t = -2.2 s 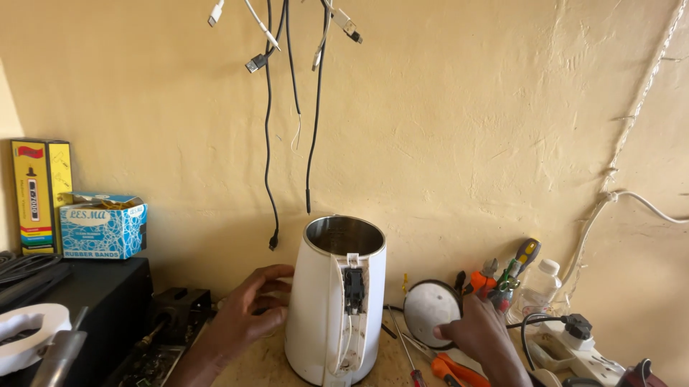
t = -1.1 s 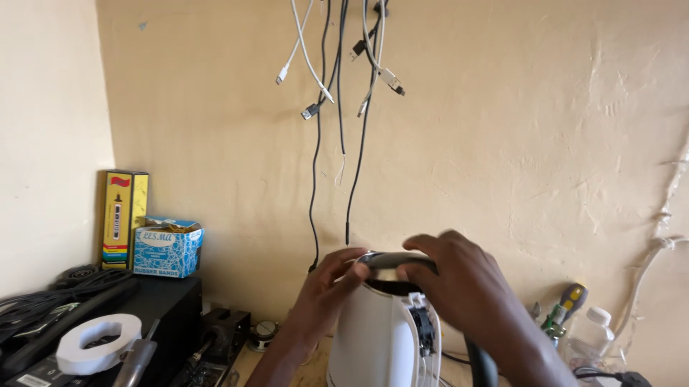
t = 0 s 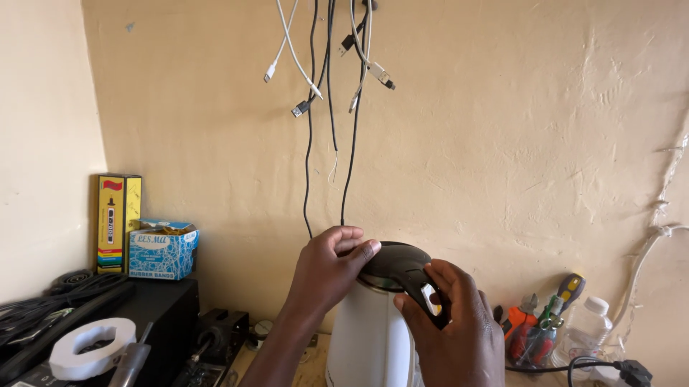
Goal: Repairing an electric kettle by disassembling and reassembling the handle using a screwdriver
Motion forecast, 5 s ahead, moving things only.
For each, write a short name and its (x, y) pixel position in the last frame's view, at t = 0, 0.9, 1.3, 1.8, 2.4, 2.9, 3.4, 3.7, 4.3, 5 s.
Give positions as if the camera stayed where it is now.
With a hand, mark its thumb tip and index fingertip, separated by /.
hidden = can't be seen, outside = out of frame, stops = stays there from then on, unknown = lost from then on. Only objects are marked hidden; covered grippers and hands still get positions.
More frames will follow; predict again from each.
white electric kettle body: (372, 333) (372, 333) (372, 333) (372, 333) (372, 333) (372, 333) (372, 333) (372, 333) (372, 333) (383, 348)
black kettle lid with handle cover: (396, 267) (402, 236) (418, 237) (424, 243) (410, 240) (392, 221) (453, 301) (471, 324) (444, 375) (444, 375)
small white switch button: hidden hidden hidden hidden hidden hidden outside outside (308, 335) (427, 277)
left hand: (376, 240)/(364, 233) (377, 226)/(375, 187) (392, 233)/(389, 196) (410, 278)/(404, 266) (407, 256)/(397, 241) (348, 223)/(358, 229) (279, 384)/outside outside (321, 306)/(320, 302) (398, 250)/(407, 248)
right hand: (403, 298)/(431, 264) (399, 308)/(422, 274) (411, 318)/(431, 282) (406, 325)/(432, 303) (407, 316)/(430, 302) (455, 237)/(466, 221) unknown

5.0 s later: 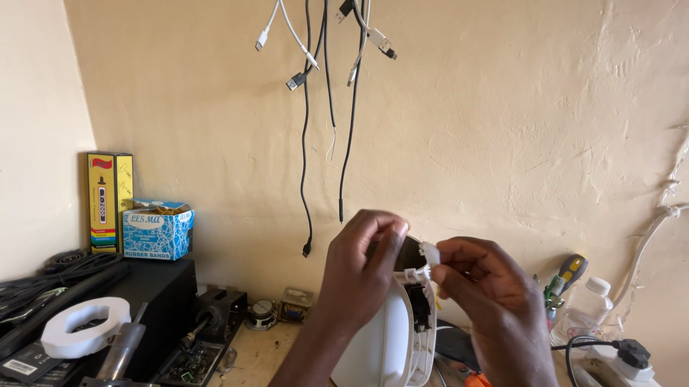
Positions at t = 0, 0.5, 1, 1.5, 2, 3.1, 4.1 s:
white electric kettle body: (382, 328) (381, 325) (377, 329) (379, 331) (375, 329) (367, 319) (366, 324)
black kettle lid with handle cover: (454, 344) (454, 344) (454, 344) (454, 344) (454, 344) (381, 226) (402, 223)
small white switch button: (430, 255) (421, 295) (401, 303) (402, 306) (424, 296) (424, 296) (448, 281)
left hand: (399, 229)/(408, 228) (389, 251)/(404, 255) (387, 252)/(404, 258) (388, 252)/(405, 260) (392, 273)/(408, 271) (362, 179)/(357, 201) (422, 246)/(374, 183)
right hand: (435, 275)/(435, 253) (428, 309)/(421, 284) (434, 306)/(417, 288) (433, 304)/(417, 301) (505, 335)/(505, 331) (440, 266)/(434, 244) (421, 319)/(431, 293)

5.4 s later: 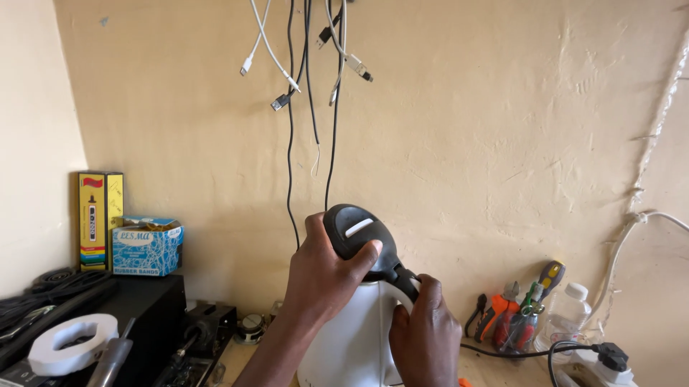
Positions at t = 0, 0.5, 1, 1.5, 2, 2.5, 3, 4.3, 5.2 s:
white electric kettle body: (353, 333) (354, 345) (352, 329) (353, 332) (339, 337) (352, 338) (346, 331) (346, 328) (366, 339)
black kettle lid with handle cover: (366, 241) (364, 266) (358, 257) (355, 254) (341, 248) (297, 281) (278, 319) (279, 340) (287, 347)
small white switch button: (416, 285) (418, 295) (425, 298) (424, 295) (390, 283) (283, 283) (257, 327) (286, 360) hidden
left hand: (374, 244)/(341, 230) (398, 294)/(417, 258) (398, 305)/(427, 280) (399, 307)/(428, 278) (383, 292)/(405, 263) (307, 297)/(304, 259) (254, 320)/(262, 305) (402, 289)/(411, 292) (405, 285)/(406, 276)
right hand: (404, 310)/(419, 285) (407, 313)/(423, 287) (405, 319)/(428, 300) (400, 333)/(418, 327) (387, 352)/(392, 335) (378, 367)/(382, 330) (373, 361)/(378, 331) (383, 375)/(393, 338) (417, 293)/(408, 284)

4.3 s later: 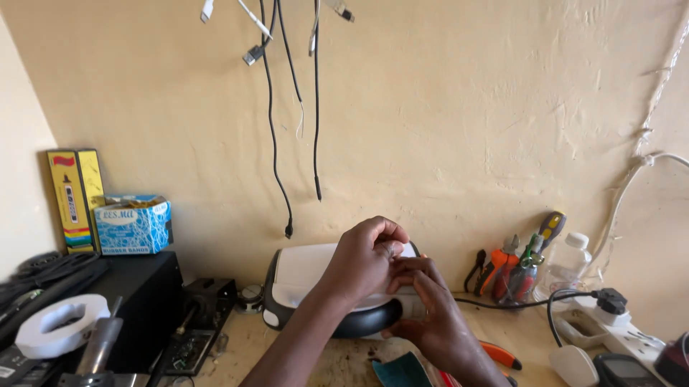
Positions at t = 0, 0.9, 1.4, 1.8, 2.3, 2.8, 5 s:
white electric kettle body: (339, 285) (360, 294) (360, 294) (360, 294) (360, 294) (360, 294) (347, 289)
black kettle lid with handle cover: (273, 301) (282, 307) (282, 307) (282, 307) (282, 307) (282, 307) (267, 316)
red-handled screwdriver: (446, 377) (446, 377) (432, 351) (471, 337) (489, 261) (484, 258) (511, 357)
small metal screw: (396, 245) (398, 233) (398, 239) (386, 238) (389, 229) (385, 228) (400, 302)
left hand: (395, 242)/(404, 245) (398, 238)/(399, 229) (399, 241)/(407, 233) (388, 235)/(397, 226) (378, 227)/(385, 215) (378, 226)/(384, 216) (385, 328)/(370, 339)
right hand: (379, 327)/(388, 291) (410, 245)/(401, 236) (435, 352)/(444, 346) (453, 323)/(463, 326) (529, 264)/(523, 267) (522, 264)/(520, 267) outside/(613, 369)

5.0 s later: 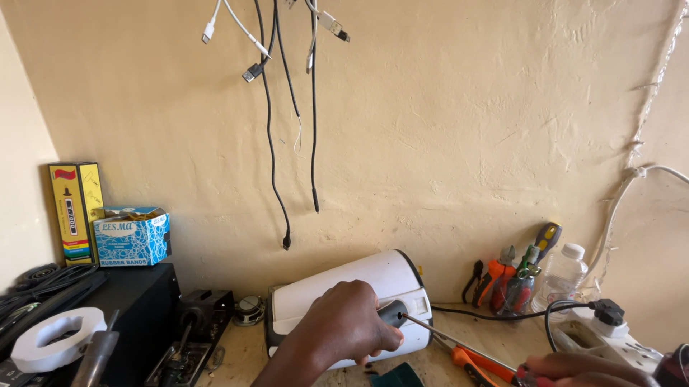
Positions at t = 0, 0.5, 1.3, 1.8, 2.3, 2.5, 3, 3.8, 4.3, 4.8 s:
white electric kettle body: (350, 301) (351, 303) (352, 310) (318, 296) (308, 282) stops
black kettle lid with handle cover: (270, 328) (272, 328) (277, 350) (262, 375) (330, 353) stops
red-handled screwdriver: (515, 372) (488, 362) (474, 361) (459, 342) (438, 323) (455, 305) (466, 288) (475, 289) (474, 283) (471, 281)
small metal screw: (403, 315) (405, 318) hidden hidden hidden (351, 264) (354, 264) stops
left hand: (388, 341)/(373, 352) (396, 341)/(376, 353) (414, 346)/(390, 333) (388, 299)/(370, 311) (382, 290)/(375, 285) (393, 282)/(388, 285) (388, 278)/(384, 280) stops
right hand: outside/(619, 385) (503, 386)/(505, 386) (476, 343)/(496, 344) (462, 340)/(461, 349) (452, 324)/(443, 318) (474, 304)/(473, 273) (483, 297)/(475, 259) (498, 275)/(478, 265) (488, 277)/(479, 261) (484, 303)/(481, 254)

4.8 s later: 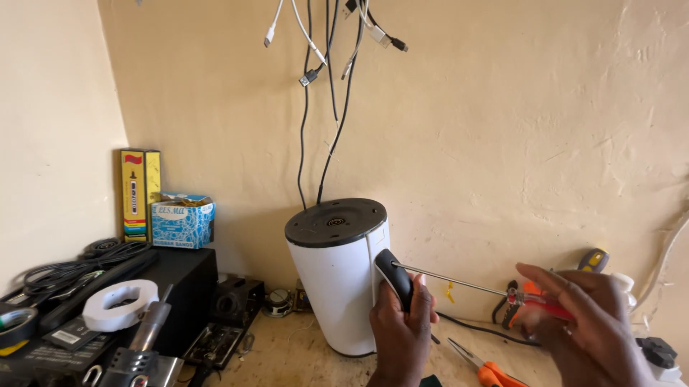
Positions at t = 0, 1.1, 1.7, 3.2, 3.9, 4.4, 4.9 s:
white electric kettle body: (340, 279) (340, 279) (342, 278) (345, 279) (314, 254) (357, 297) (411, 312)
black kettle lid with handle cover: (357, 354) (357, 353) (359, 353) (358, 353) (383, 311) (419, 303) (434, 238)
small white switch button: hidden hidden hidden hidden (399, 327) (393, 267) (363, 213)
red-handled screwdriver: (512, 296) (494, 311) (484, 309) (451, 311) (485, 326) (436, 371) (436, 371)
left hand: (421, 282)/(420, 286) (420, 282)/(420, 288) (422, 282)/(421, 290) (424, 283)/(420, 293) (375, 247)/(374, 273) (277, 219)/(309, 223) (302, 262)/(341, 243)
right hand: (526, 319)/(525, 269) (542, 297)/(525, 292) (521, 320)/(516, 294) (495, 296)/(497, 335) (503, 340)/(504, 341) (447, 384)/(453, 310) (474, 295)/(447, 240)

